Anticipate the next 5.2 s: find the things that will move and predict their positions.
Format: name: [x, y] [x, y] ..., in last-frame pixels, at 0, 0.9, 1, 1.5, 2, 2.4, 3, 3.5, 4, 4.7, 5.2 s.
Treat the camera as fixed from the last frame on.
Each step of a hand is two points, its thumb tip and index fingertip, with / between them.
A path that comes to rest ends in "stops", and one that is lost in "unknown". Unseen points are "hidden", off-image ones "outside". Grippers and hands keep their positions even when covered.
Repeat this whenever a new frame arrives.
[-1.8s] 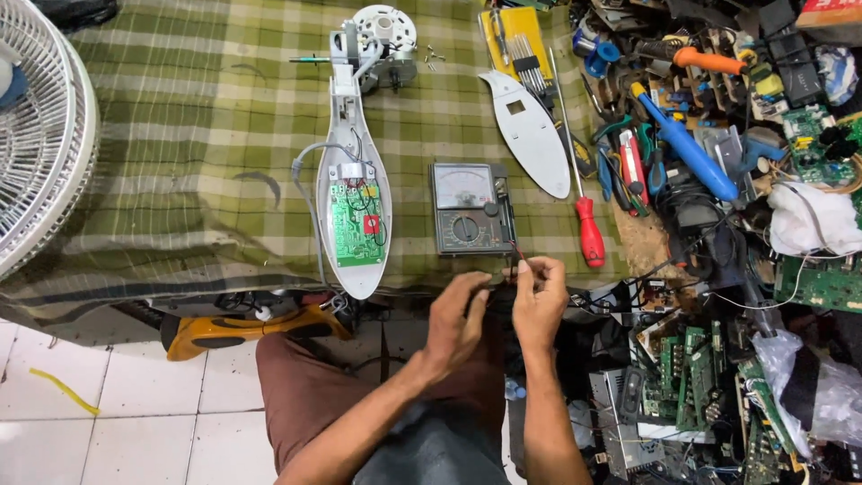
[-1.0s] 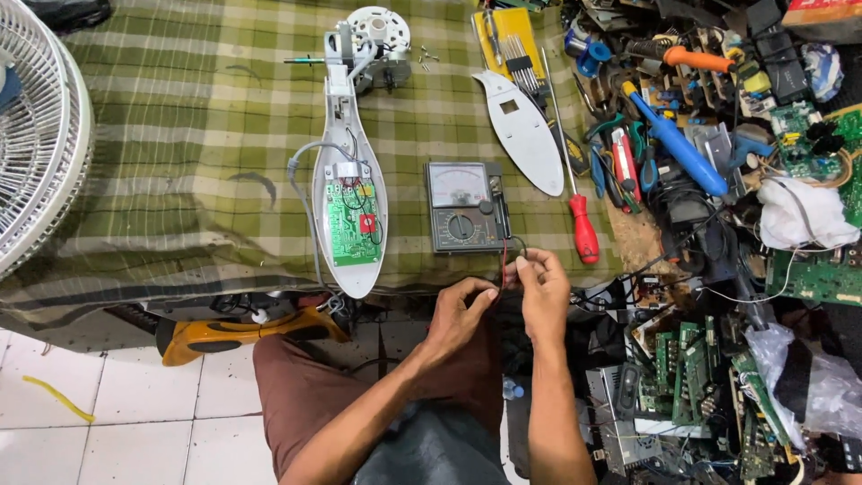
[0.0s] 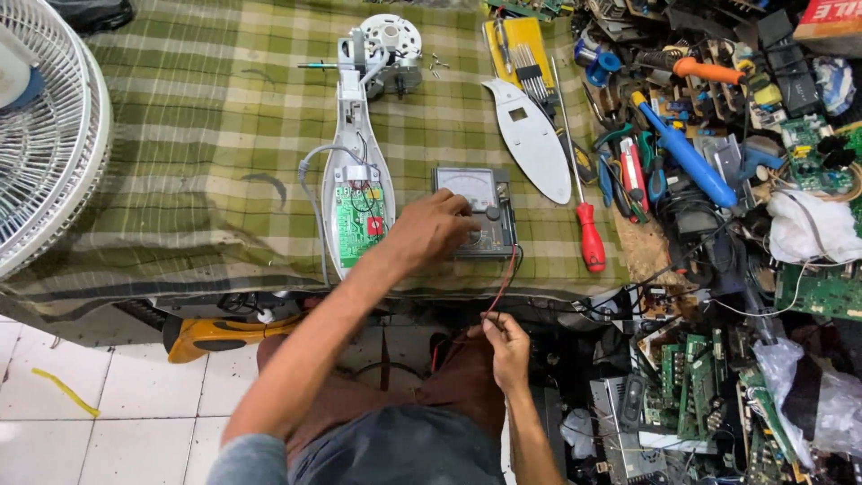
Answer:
red multimeter test probe: hidden hidden hidden [414, 365] [375, 370] [387, 367] [406, 360] [383, 343] [420, 354] [417, 355] [406, 358]
black multimeter test probe: hidden hidden hidden hidden hidden hidden hidden [351, 375] [400, 384] hidden hidden
left hand: [464, 235]/[469, 231] [469, 241]/[465, 235] [469, 240]/[465, 234] [472, 249]/[469, 245] [441, 351]/[437, 356] [477, 337]/[471, 336] [400, 380]/[405, 375] [360, 373]/[364, 373] [395, 387]/[407, 386] [416, 360]/[407, 375] [371, 371]/[356, 392]
right hand: [482, 324]/[480, 316] [419, 341]/[424, 333] [412, 339]/[428, 334] [416, 343]/[412, 351] [420, 358]/[406, 356] [420, 358]/[406, 360] [430, 344]/[412, 349] [441, 335]/[420, 320] [442, 335]/[433, 309] [437, 345]/[421, 348] [462, 358]/[467, 307]

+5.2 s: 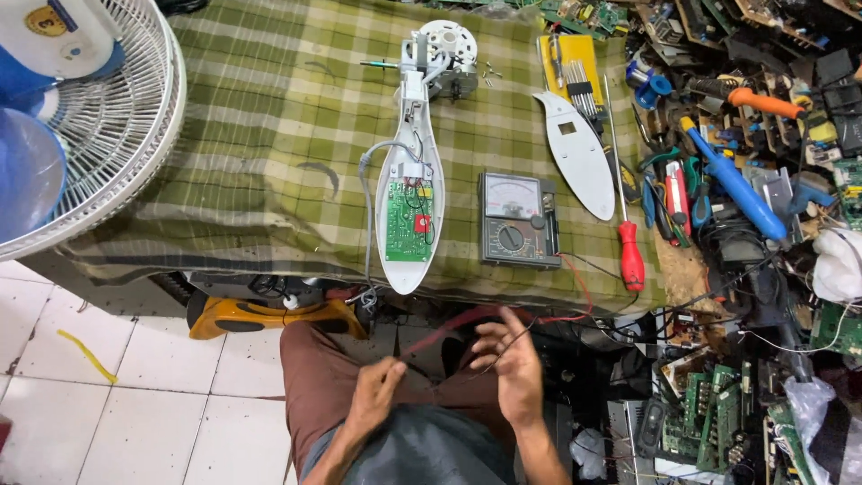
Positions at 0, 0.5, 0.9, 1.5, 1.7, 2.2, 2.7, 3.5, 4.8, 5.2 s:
grey analog multimeter: [520, 220] [520, 220] [520, 220] [520, 220] [520, 220] [520, 220] [520, 220] [528, 204] [520, 192] [520, 192]
red multimeter test probe: [442, 354] [432, 355] [363, 374] [336, 364] [357, 365] [359, 354] [359, 302] [353, 215] [368, 229] [364, 231]
black multimeter test probe: hidden hidden [456, 389] [514, 394] [468, 382] [440, 360] [443, 304] [487, 234] [451, 235] [457, 236]
left hand: [401, 365]/[383, 384] [444, 355]/[454, 344] [365, 364]/[363, 350] [354, 352]/[361, 331] [373, 358]/[383, 336] [378, 341]/[388, 324] [382, 287]/[390, 272] [368, 197]/[369, 187] [381, 214]/[379, 202] [376, 215]/[374, 200]
right hand: [499, 359]/[503, 310] [427, 373]/[424, 378] [444, 383]/[442, 371] [500, 389]/[498, 358] [447, 369]/[441, 341] [417, 351]/[409, 323] [417, 303]/[411, 273] [487, 245]/[477, 240] [429, 225]/[425, 213] [431, 225]/[427, 212]

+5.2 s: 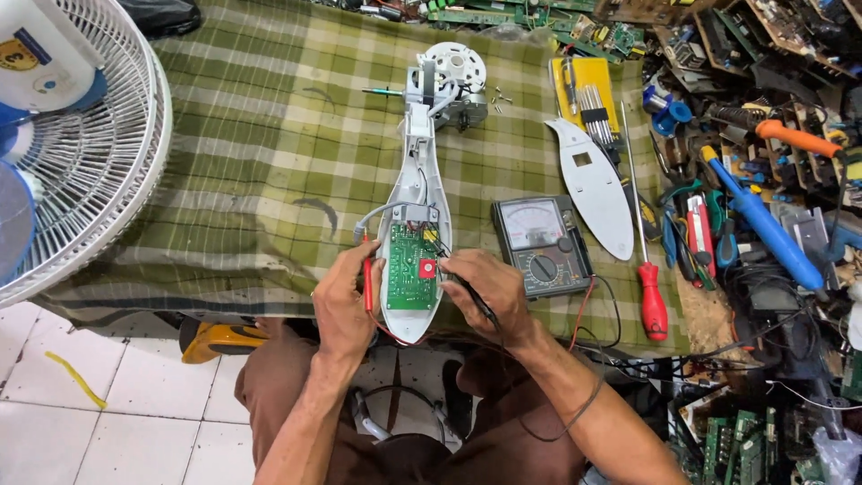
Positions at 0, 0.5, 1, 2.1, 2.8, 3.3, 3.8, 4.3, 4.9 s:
white fan neck housing with circuit board and motor: [418, 195] [421, 192] [420, 193] [437, 173] [438, 174] [432, 191] stops
red multimeter test probe: [368, 280] [372, 284] [374, 292] [379, 266] [379, 269] [378, 285] [378, 294] [371, 296] [381, 269]
black multimeter test probe: [471, 294] [461, 284] [463, 280] [481, 261] [495, 231] [480, 254] [477, 261] stops
left hand: [381, 262]/[379, 245] [387, 268]/[374, 245] [387, 273]/[378, 248] [409, 242]/[401, 219] [408, 248]/[401, 224] [411, 268]/[404, 245] [403, 278]/[385, 258] [399, 273]/[396, 260] [400, 257]/[400, 249]
right hand: [442, 282]/[438, 265] [430, 267]/[432, 258] [435, 267]/[434, 257] [457, 239]/[452, 221] [482, 219]/[481, 217] [464, 241]/[464, 239] [458, 251]/[457, 243] stops

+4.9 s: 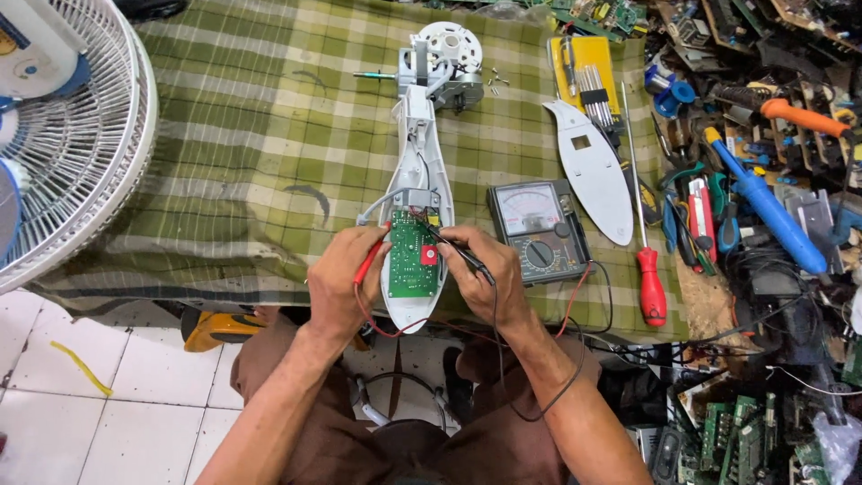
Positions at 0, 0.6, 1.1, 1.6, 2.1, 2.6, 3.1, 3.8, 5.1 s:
red multimeter test probe: [369, 259] [372, 260] [375, 260] [369, 261] [364, 264] [369, 266] [405, 271] [404, 260] [400, 258]
black multimeter test probe: [463, 253] [468, 255] [467, 258] [490, 258] [480, 273] [488, 251] [488, 249] [486, 250] [486, 242]
left hand: [388, 246]/[388, 238] [390, 244]/[390, 230] [393, 242]/[393, 227] [389, 242]/[391, 228] [384, 244]/[387, 235] [386, 247]/[391, 239] [399, 218]/[422, 216] [390, 207]/[411, 212] [406, 211]/[408, 212]
right hand: [444, 240]/[441, 231] [445, 238]/[442, 227] [445, 242]/[444, 229] [468, 250]/[464, 247] [456, 258]/[453, 254] [471, 235]/[464, 232] [475, 235]/[465, 225] stops

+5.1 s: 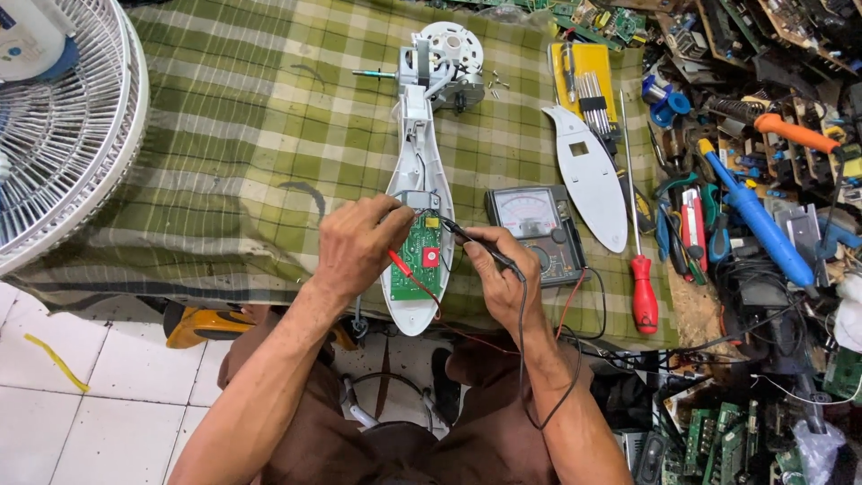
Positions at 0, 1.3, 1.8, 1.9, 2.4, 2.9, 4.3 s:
red multimeter test probe: [399, 261] [346, 286] [347, 294] [359, 290] [352, 280] [371, 259] [368, 257]
left hand: [407, 213]/[409, 215] [377, 237]/[381, 212] [382, 261]/[370, 252] [386, 264]/[381, 251] [378, 251]/[380, 239] [391, 241]/[388, 237] [389, 238]/[389, 232]

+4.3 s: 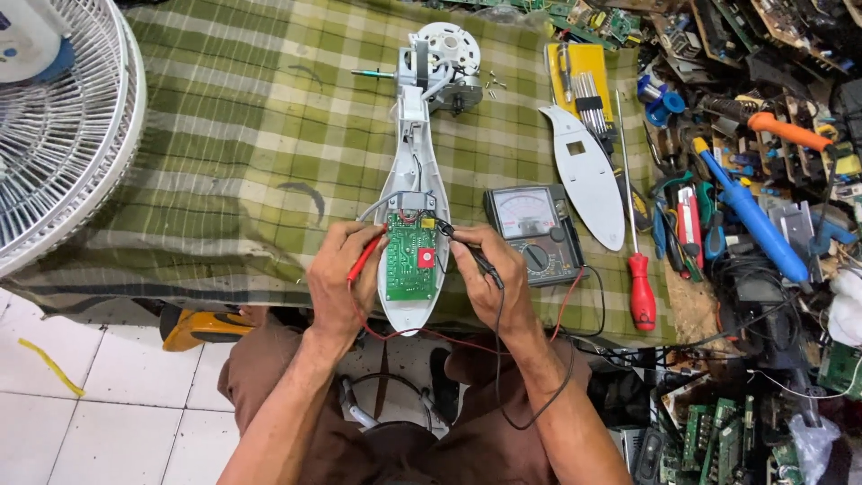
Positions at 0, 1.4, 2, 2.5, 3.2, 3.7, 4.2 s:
red multimeter test probe: [364, 257] [367, 264] [378, 262] [385, 259] stops
black multimeter test probe: [477, 256] [463, 257] [459, 261] stops
left hand: [384, 238]/[384, 232] [382, 244]/[384, 236] [394, 240]/[394, 229] [399, 238]/[400, 229] stops
right hand: [456, 240]/[454, 234] [443, 241]/[436, 236] [435, 247]/[430, 240] stops

